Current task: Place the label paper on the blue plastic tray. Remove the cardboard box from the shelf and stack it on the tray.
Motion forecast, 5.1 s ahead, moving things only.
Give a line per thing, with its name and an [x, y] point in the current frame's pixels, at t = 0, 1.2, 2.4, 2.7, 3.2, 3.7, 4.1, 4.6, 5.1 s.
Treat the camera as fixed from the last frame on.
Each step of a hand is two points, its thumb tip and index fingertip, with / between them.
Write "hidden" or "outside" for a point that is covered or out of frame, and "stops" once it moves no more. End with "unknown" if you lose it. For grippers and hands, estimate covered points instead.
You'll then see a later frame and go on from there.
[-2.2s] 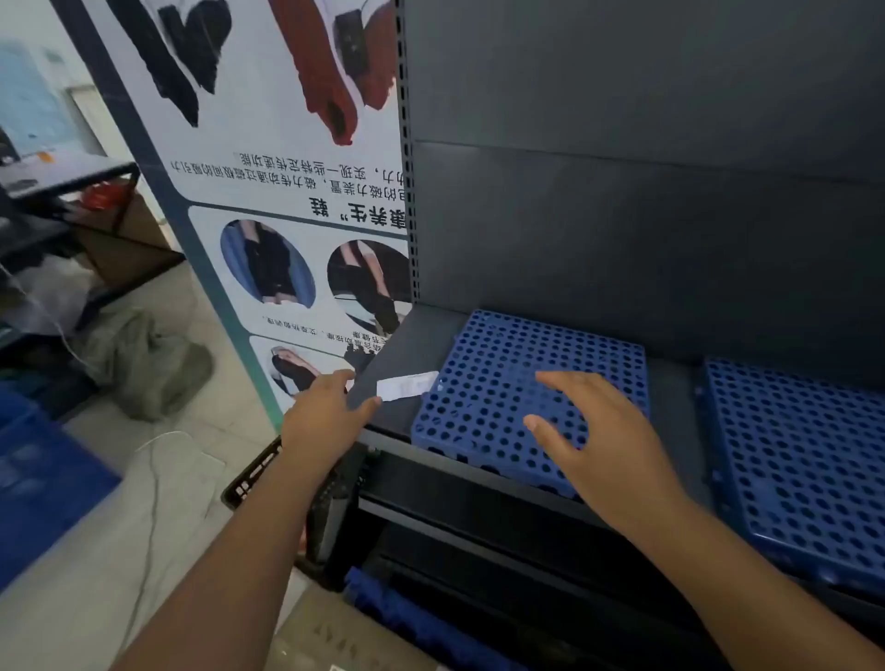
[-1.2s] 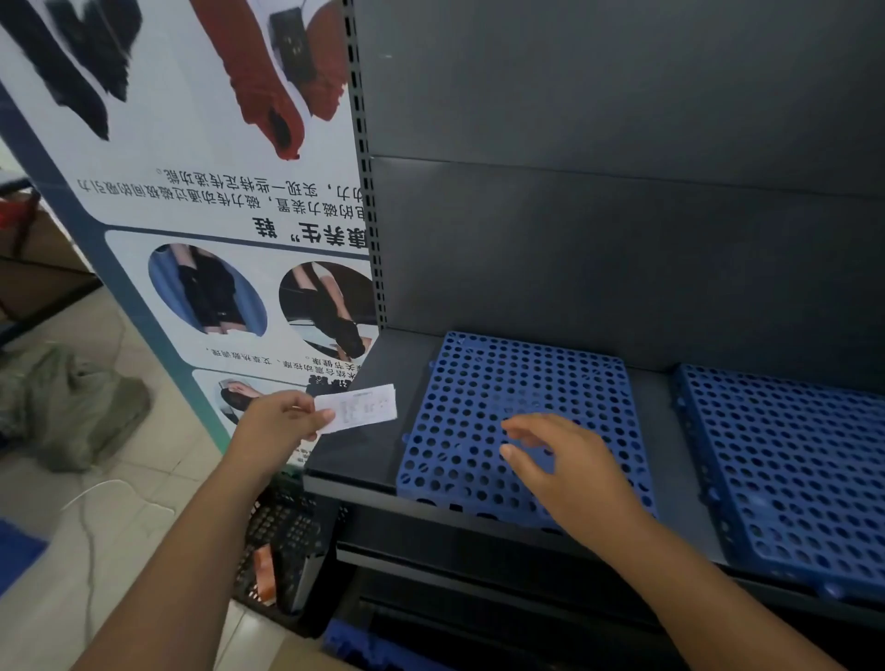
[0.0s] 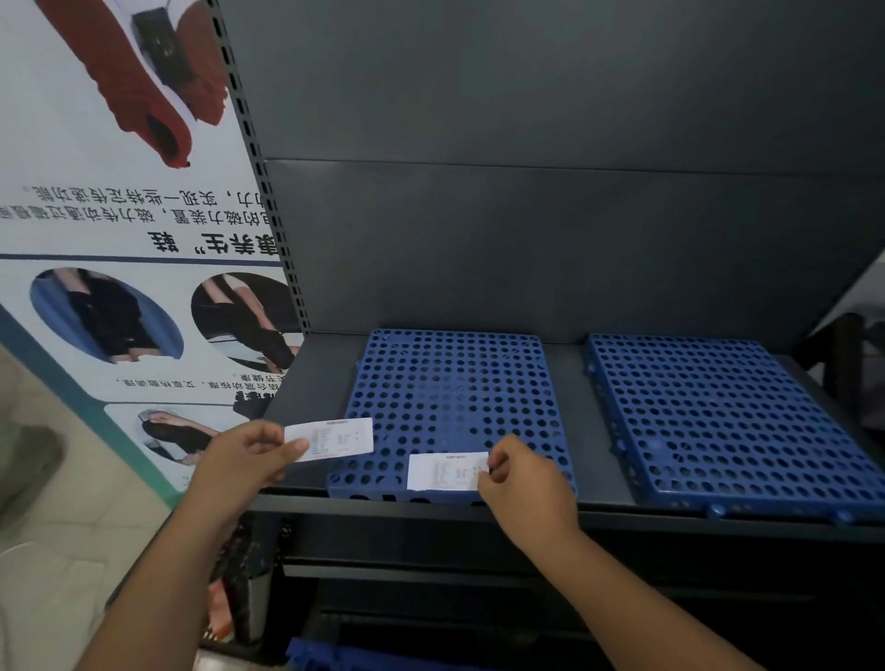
white label paper: [329, 439] [756, 458] [771, 478] stops
left hand: [305, 444]/[289, 452] [638, 456]/[623, 464] outside outside outside outside outside outside outside
right hand: [485, 468]/[493, 470] [808, 463]/[809, 469] outside unknown

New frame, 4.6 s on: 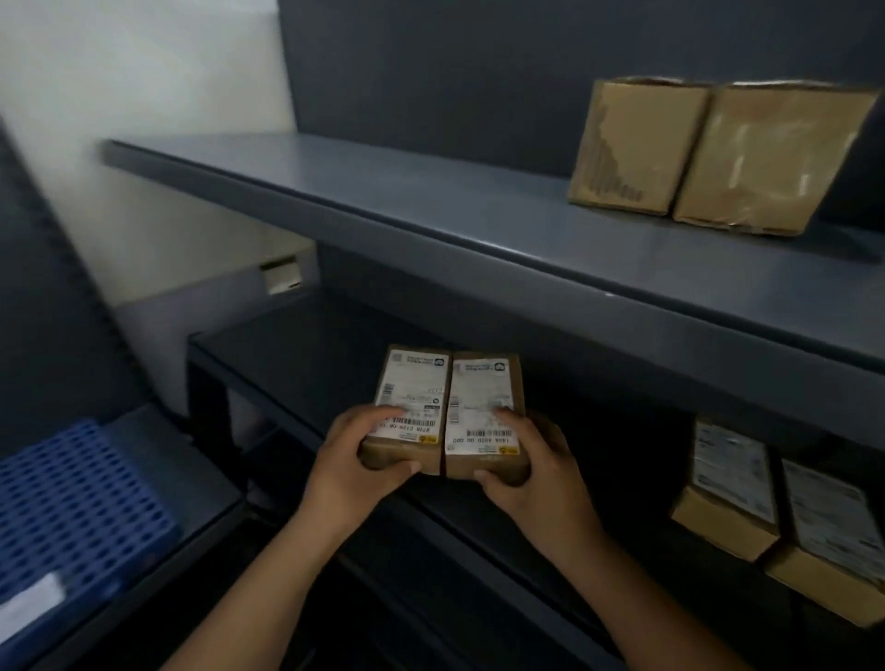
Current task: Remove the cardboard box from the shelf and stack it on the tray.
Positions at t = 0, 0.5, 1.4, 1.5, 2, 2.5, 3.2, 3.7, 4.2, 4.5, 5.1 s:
flat labeled cardboard box: [409, 410] outside outside outside outside stops
flat labeled cardboard box: [485, 414] [101, 507] outside outside outside stops
flat labeled cardboard box: [730, 487] [730, 487] [730, 487] [730, 487] [730, 487] [730, 487] [730, 487] [730, 487] [736, 515] [712, 502] outside
flat labeled cardboard box: [830, 540] [830, 540] [830, 540] [830, 540] [830, 540] [830, 540] [830, 540] [830, 540] [841, 564] [842, 545] outside
left hand: [416, 470]/[408, 415] outside outside outside outside outside outside [727, 576]/[724, 472] [738, 550]/[747, 492] [712, 580]/[724, 516] outside
right hand: [477, 478]/[490, 410] [125, 602]/[91, 523] outside outside outside outside outside [861, 638]/outside [825, 594]/[861, 531] [816, 618]/[859, 539] outside

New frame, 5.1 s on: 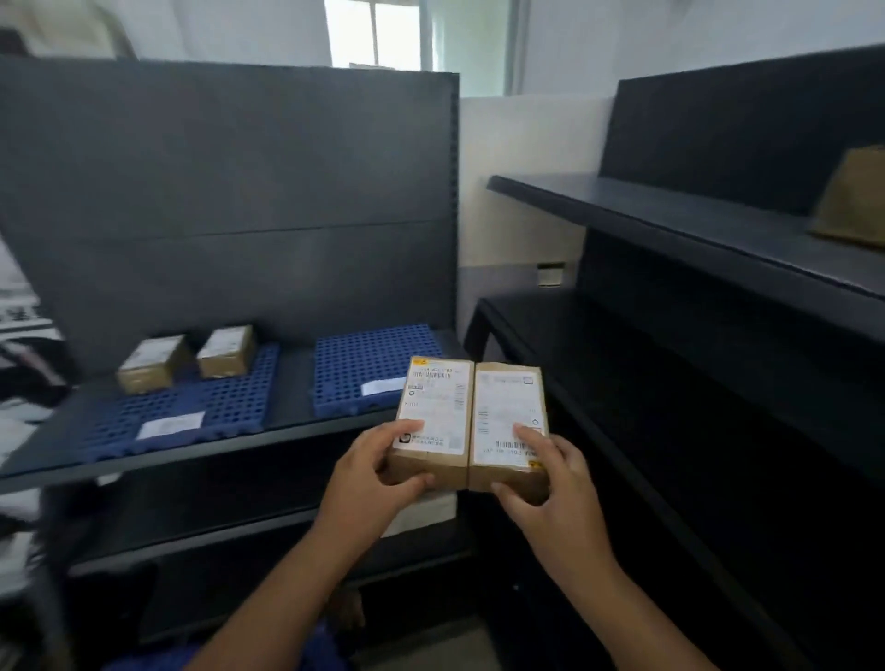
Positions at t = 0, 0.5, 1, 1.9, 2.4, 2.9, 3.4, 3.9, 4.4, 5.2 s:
flat labeled cardboard box: [431, 421] [162, 465] [44, 440] [132, 316] [141, 325] [124, 331] stops
flat labeled cardboard box: [507, 427] [249, 451] [146, 422] [211, 319] [210, 319] [204, 330] stops
left hand: [431, 482]/[422, 426] [168, 527]/[148, 470] [57, 493]/[32, 445] [139, 342]/[129, 319] [140, 357]/[133, 331] [129, 370]/[122, 339] [264, 411]/[256, 369] [631, 638]/[654, 539] outside outside
right hand: [495, 494]/[509, 433] [242, 523]/[247, 457] [143, 483]/[146, 423] [207, 342]/[217, 315] [206, 345]/[219, 311] [214, 360]/[243, 320] [339, 450]/[383, 401] outside unknown

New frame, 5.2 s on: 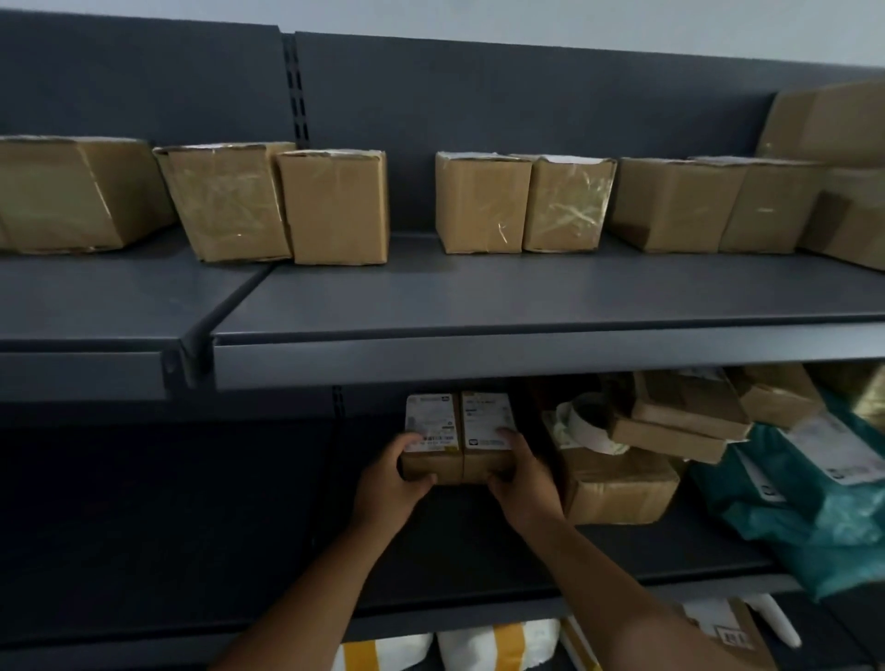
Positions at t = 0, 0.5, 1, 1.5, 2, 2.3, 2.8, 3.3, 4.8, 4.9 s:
flat labeled cardboard box: [431, 437] [365, 476] outside hidden hidden hidden hidden hidden hidden hidden
flat labeled cardboard box: [488, 434] [444, 456] outside hidden hidden hidden hidden hidden hidden hidden
left hand: [437, 480]/[430, 442] [373, 531]/[356, 485] outside unknown
right hand: [491, 475]/[497, 427] [444, 517]/[452, 456] outside unknown

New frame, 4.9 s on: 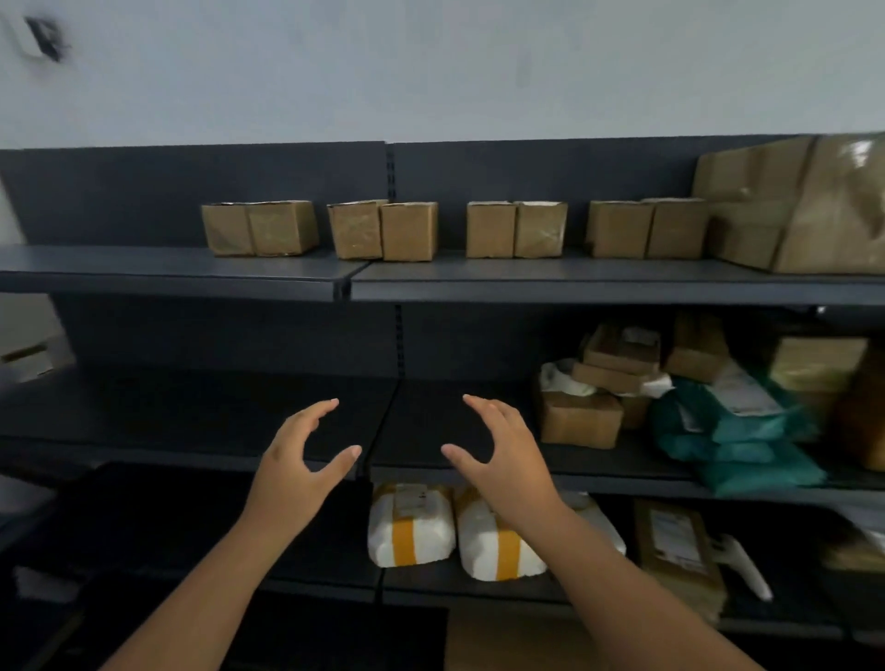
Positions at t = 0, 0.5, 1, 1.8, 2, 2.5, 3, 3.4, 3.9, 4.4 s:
tall cardboard box with striped print: [228, 230] [228, 230] [228, 230] [221, 221] [215, 218] [81, 178] outside outside outside outside
tall taped cardboard box: [282, 228] [282, 228] [282, 228] [274, 224] [267, 219] [166, 177] outside outside outside outside
left hand: [354, 450]/[337, 401] [348, 376]/[333, 331] [195, 238]/[172, 190] [235, 234]/[226, 202] [229, 230]/[218, 200] [116, 205]/[83, 158] outside outside outside outside
right hand: [444, 445]/[464, 391] [445, 370]/[465, 315] [264, 224]/[283, 176] [269, 234]/[276, 198] [266, 231]/[270, 196] [182, 205]/[172, 154] outside outside outside outside

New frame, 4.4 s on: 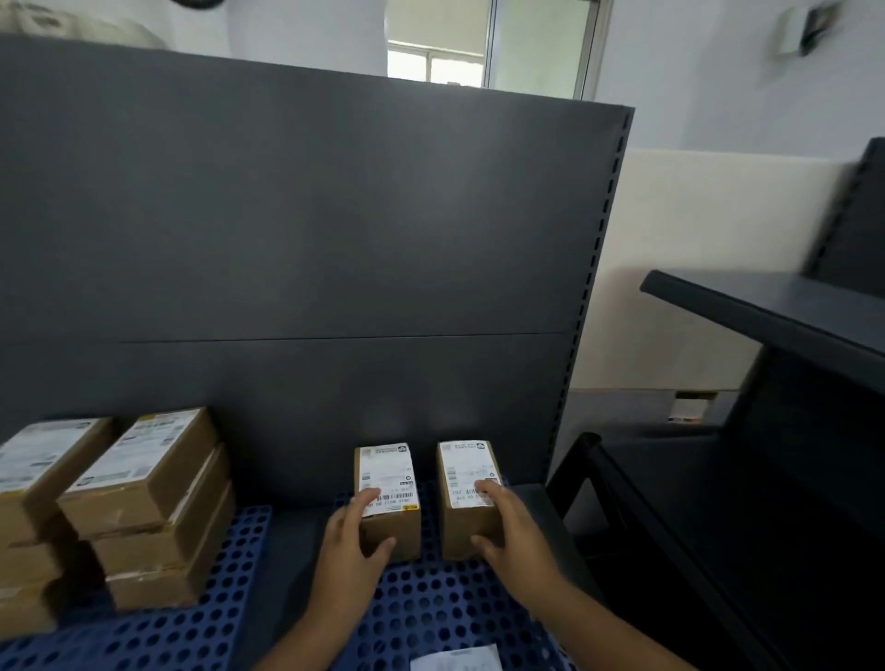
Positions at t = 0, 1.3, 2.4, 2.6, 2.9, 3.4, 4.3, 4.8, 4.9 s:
tall cardboard box with striped print: [387, 499] [406, 521] stops
tall taped cardboard box: [470, 498] [496, 510] stops
tall taped cardboard box: hidden hidden hidden hidden hidden hidden [512, 403] [481, 437] [482, 437]
left hand: [391, 541]/[380, 491] outside/[865, 299] unknown
right hand: [472, 540]/[472, 486] outside unknown

